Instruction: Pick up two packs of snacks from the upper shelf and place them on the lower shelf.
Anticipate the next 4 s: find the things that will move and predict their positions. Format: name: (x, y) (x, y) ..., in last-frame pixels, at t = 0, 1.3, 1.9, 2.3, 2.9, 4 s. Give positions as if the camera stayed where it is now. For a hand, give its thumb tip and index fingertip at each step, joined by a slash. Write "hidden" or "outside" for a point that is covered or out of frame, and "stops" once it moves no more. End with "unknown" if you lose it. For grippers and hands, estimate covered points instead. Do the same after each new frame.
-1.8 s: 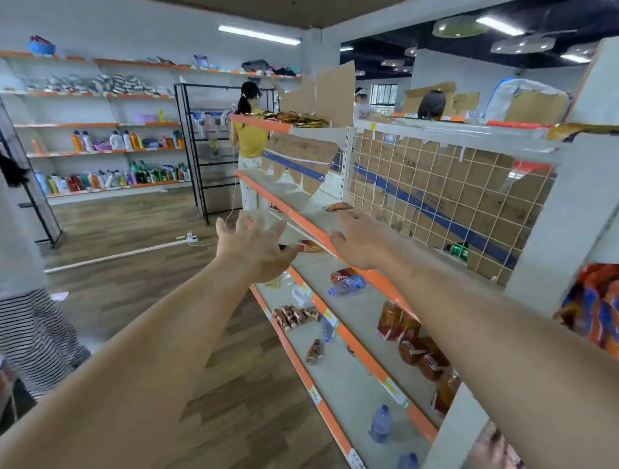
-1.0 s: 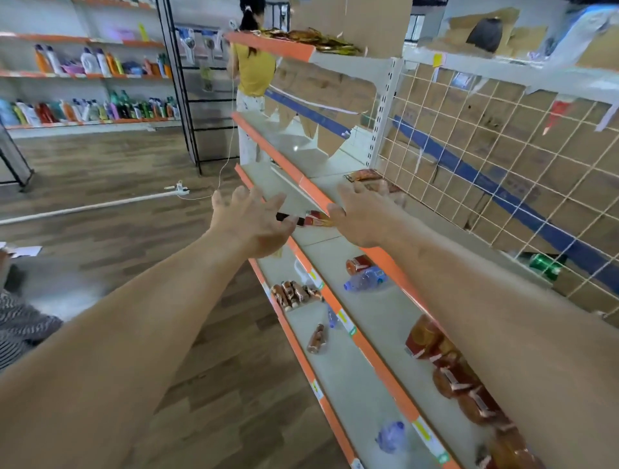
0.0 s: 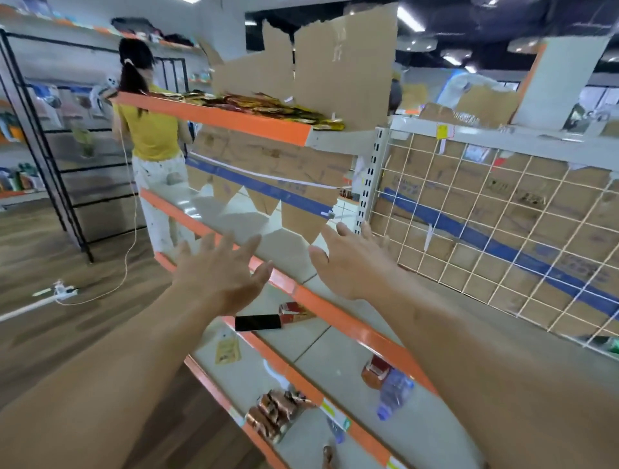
left hand: (271, 258)/(260, 229) (211, 169)/(218, 154) (180, 104)/(192, 92) (204, 84)/(216, 82) (246, 98)/(260, 99) (239, 106)/(245, 106)
right hand: (316, 245)/(326, 235) (234, 171)/(253, 163) (194, 105)/(205, 105) (243, 80)/(248, 81) (267, 97)/(274, 107) (249, 100)/(257, 101)

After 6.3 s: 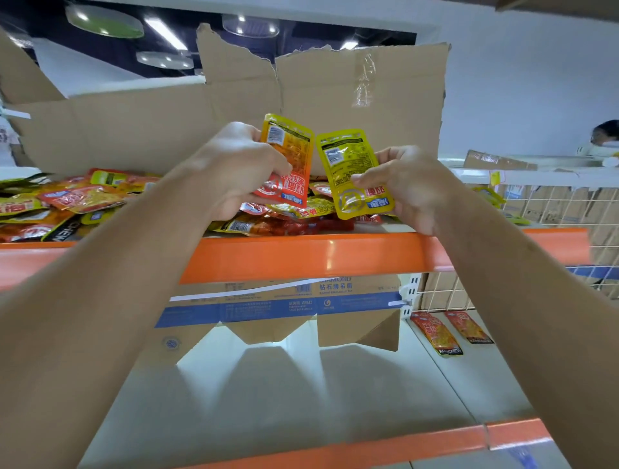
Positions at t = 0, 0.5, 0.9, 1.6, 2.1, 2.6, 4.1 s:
red-orange snack pack: (288, 160) (335, 166) (435, 219) (603, 396) (557, 385) (522, 359) (486, 336)
yellow snack pack: (352, 174) (392, 184) (491, 238) outside (595, 393) (557, 353) (517, 335)
left hand: (292, 171)/(291, 157) (340, 170)/(341, 157) (433, 226)/(437, 202) (588, 396)/(592, 381) (547, 386)/(548, 373) (518, 365)/(495, 331) (475, 339)/(476, 334)
right hand: (348, 187)/(356, 170) (381, 189)/(390, 180) (481, 247)/(469, 231) outside (593, 401)/(598, 390) (557, 359)/(558, 345) (519, 338)/(514, 326)

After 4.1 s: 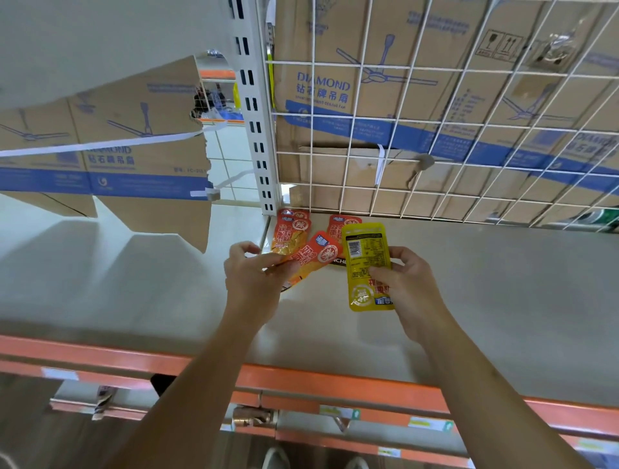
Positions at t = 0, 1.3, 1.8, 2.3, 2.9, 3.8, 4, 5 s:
red-orange snack pack: (308, 259) (297, 252) (292, 243) (291, 244) (283, 256) stops
yellow snack pack: (368, 266) (352, 265) (351, 262) (350, 263) (367, 277) (449, 269) (482, 269) (443, 246)
left hand: (295, 260)/(294, 254) (309, 257)/(291, 232) (301, 251)/(284, 229) (300, 251)/(284, 227) (344, 286)/(361, 257) (437, 276)/(432, 289) (475, 274)/(477, 284) (443, 246)/(433, 252)
right hand: (367, 270)/(372, 253) (351, 265)/(355, 250) (350, 262)/(354, 246) (349, 263)/(354, 248) (373, 277)/(371, 266) (465, 278)/(464, 275) (503, 271)/(503, 277) (454, 248)/(458, 246)

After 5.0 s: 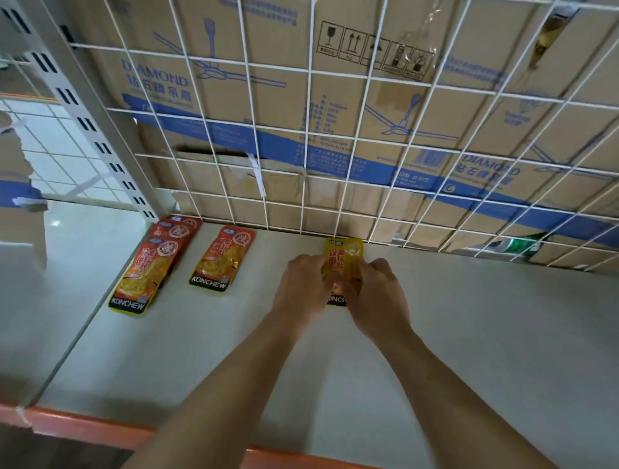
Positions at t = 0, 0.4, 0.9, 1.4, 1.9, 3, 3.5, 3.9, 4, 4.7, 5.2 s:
left hand: (335, 270)/(326, 275) (344, 268)/(334, 273) (305, 280)/(301, 267) (103, 369)/(86, 326) outside unknown
right hand: (341, 274)/(351, 271) (344, 271)/(357, 272) (356, 279)/(358, 261) (167, 340)/(179, 316) outside unknown

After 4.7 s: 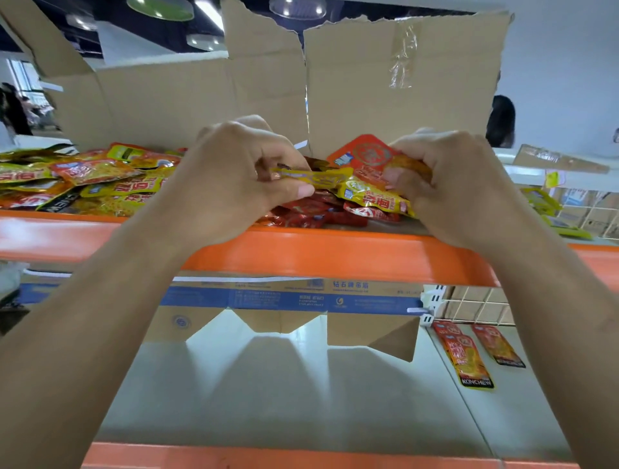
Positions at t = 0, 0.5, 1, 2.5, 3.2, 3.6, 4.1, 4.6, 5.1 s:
yellow snack pack: (311, 177) (271, 227) (213, 299) (591, 440) (564, 391) (520, 377) (494, 371) (488, 372) (492, 364)
red-orange snack pack: (377, 162) (388, 158) (368, 250) outside (581, 383) (538, 376) (496, 369) (486, 367) (493, 365)
right hand: (388, 166)/(383, 170) (404, 163)/(385, 163) (383, 247)/(357, 241) (603, 419)/(597, 413) (562, 375)/(557, 370) (518, 370)/(518, 361) (484, 369)/(485, 364) (474, 364)/(481, 365) (484, 358)/(487, 360)

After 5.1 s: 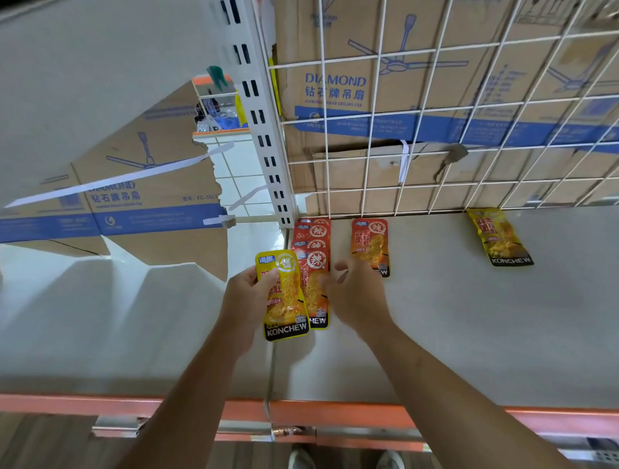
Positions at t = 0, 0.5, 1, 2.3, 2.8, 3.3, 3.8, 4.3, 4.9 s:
yellow snack pack: (282, 294) (431, 280) (527, 267) (519, 264) (537, 277) hidden hidden hidden hidden
left hand: (277, 272)/(286, 270) (419, 252)/(426, 253) (494, 262)/(503, 249) (429, 250)/(426, 240) (320, 260)/(309, 226) outside/(6, 368) outside outside outside
right hand: (322, 272)/(331, 273) (439, 257)/(435, 259) (528, 254)/(517, 248) (503, 248)/(522, 250) (383, 241)/(384, 205) (81, 370)/(99, 306) unknown

